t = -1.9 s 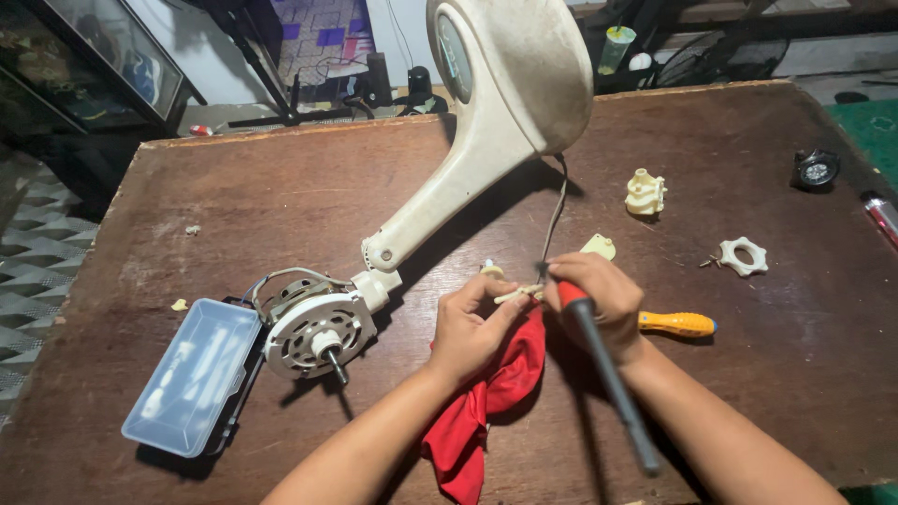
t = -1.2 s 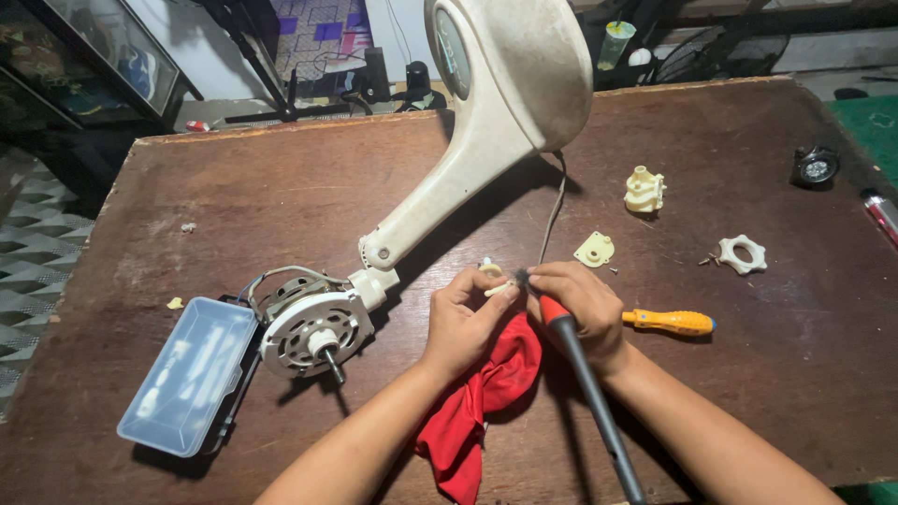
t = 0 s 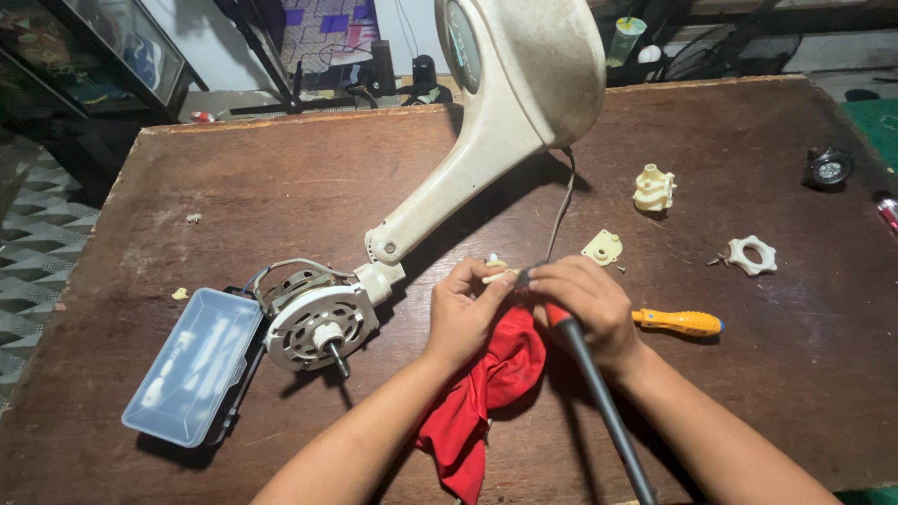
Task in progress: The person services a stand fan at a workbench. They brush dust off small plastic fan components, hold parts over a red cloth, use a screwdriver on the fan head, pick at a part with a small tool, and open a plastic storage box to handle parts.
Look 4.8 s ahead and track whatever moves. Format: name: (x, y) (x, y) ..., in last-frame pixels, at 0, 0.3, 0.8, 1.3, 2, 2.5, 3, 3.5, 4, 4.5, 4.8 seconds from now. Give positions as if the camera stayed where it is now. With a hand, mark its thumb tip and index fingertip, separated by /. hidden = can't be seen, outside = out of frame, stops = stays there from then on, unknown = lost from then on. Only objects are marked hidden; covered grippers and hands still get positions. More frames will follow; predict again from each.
black brush with red collar: (582, 358) (654, 231) (647, 238) (628, 237) stops
small cream plastic shaft: (501, 276) (502, 274) (520, 304) (519, 308) (505, 301) hidden hidden hidden hidden hidden hidden
yellow-handled screwdriver: (665, 320) (665, 320) (665, 320) (665, 320) (628, 329) (567, 293) (568, 284) (527, 267) (543, 278) (549, 302) (550, 309)
left hand: (509, 280)/(505, 281) (504, 279)/(500, 277) (524, 310)/(516, 301) (524, 313)/(518, 303) (499, 301)/(503, 297) (552, 343)/(534, 320) (548, 322)/(532, 316) (516, 304)/(506, 300) (516, 315)/(505, 304) (524, 326)/(516, 315) (529, 336)/(524, 319)
right hand: (540, 299)/(544, 281) (647, 236)/(660, 208) (645, 265)/(648, 240) (608, 307)/(614, 284) (603, 284)/(609, 277) (602, 258)/(596, 259) (608, 239)/(602, 253) (638, 217)/(627, 218) (605, 256)/(594, 241) (606, 261)/(631, 280) (590, 264)/(618, 287)

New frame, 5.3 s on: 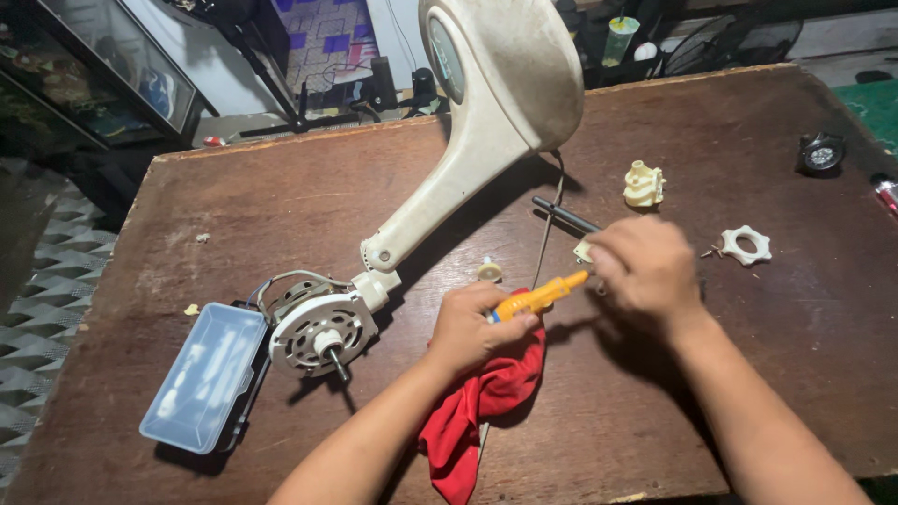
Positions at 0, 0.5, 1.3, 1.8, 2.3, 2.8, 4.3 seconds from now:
small cream plastic shaft: hidden hidden (491, 305) (500, 274) (519, 284) (527, 292) (523, 291)
yellow-handled screwdriver: (543, 295) (534, 283) (545, 272) (646, 295) (643, 301) (640, 293) (634, 306)
left hand: (530, 323)/(522, 306) (520, 311)/(516, 295) (529, 311)/(512, 294) (500, 284)/(504, 264) (514, 290)/(520, 280) stops
right hand: (595, 251)/(598, 244) (615, 235)/(604, 243) (582, 262)/(577, 238) (591, 269)/(598, 261) (574, 299)/(574, 294) (570, 300)/(572, 292) (568, 304)/(565, 297)

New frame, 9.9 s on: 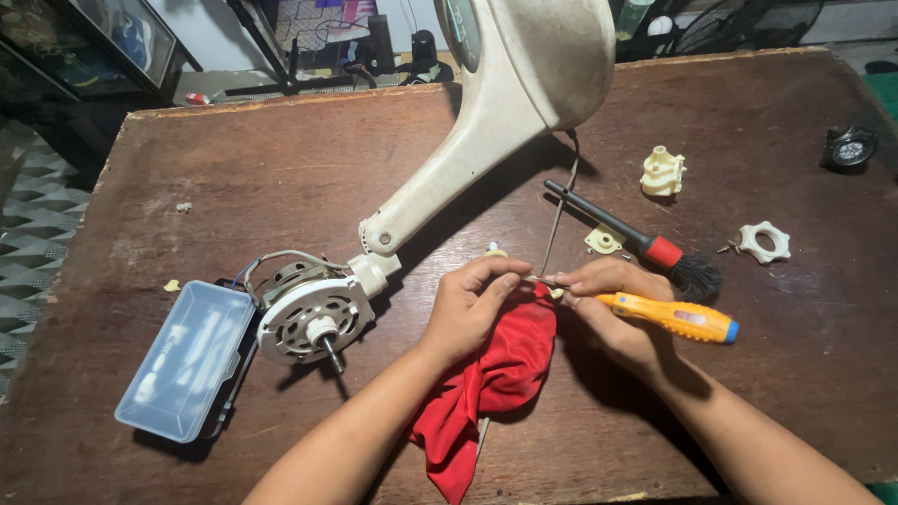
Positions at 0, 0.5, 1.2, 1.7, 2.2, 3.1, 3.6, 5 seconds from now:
small cream plastic shaft: (529, 279) (502, 265) (501, 267) (512, 257) (149, 326) (159, 352) (116, 374) (85, 386)
yellow-handled screwdriver: (651, 311) (706, 188) (653, 215) (663, 220) stops
clear-lidded plastic storage box: (187, 361) (187, 361) (187, 361) (187, 361) (187, 361) (219, 360) (213, 353) (186, 372)
left hand: (514, 278)/(526, 268) (501, 272)/(496, 250) (500, 271)/(495, 261) (502, 268)/(501, 249) (146, 332)/(124, 321) (143, 348)/(142, 337) (90, 365)/(86, 354) (50, 375)/(42, 363)
right hand: (576, 293)/(578, 291) (662, 225)/(679, 211) (652, 227)/(667, 219) (593, 250)/(599, 238) (359, 307)/(339, 288) (259, 354)/(225, 277) (222, 379)/(191, 347) (232, 450)/(178, 463)

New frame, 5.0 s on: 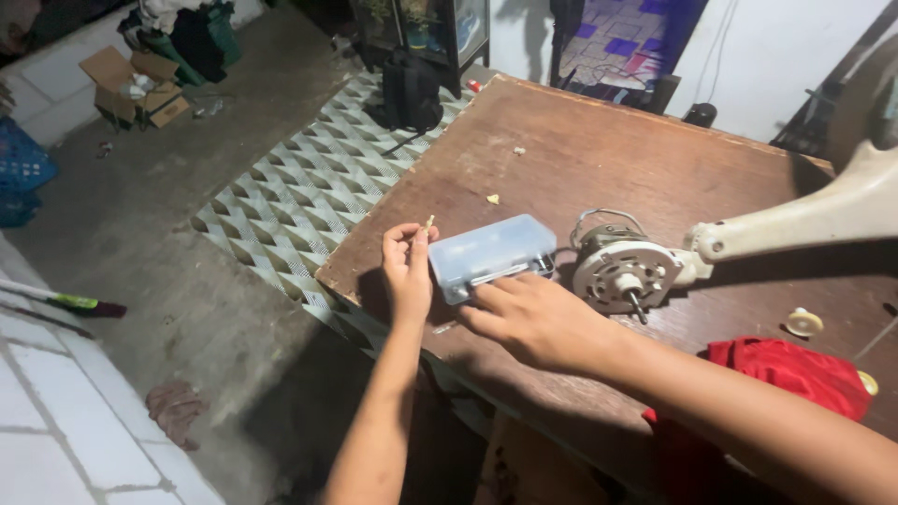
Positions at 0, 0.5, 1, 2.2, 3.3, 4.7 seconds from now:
small cream plastic shaft: (428, 226) (517, 202) (835, 330) (819, 348) (817, 350) (825, 351)
left hand: (421, 206)/(417, 196) (519, 201)/(512, 183) (825, 335)/(822, 318) (810, 354)/(810, 340) stops
right hand: (493, 329)/(465, 312) outside/(893, 335) outside (861, 403)/(888, 395) (859, 400)/(886, 393) (871, 397)/(893, 390)

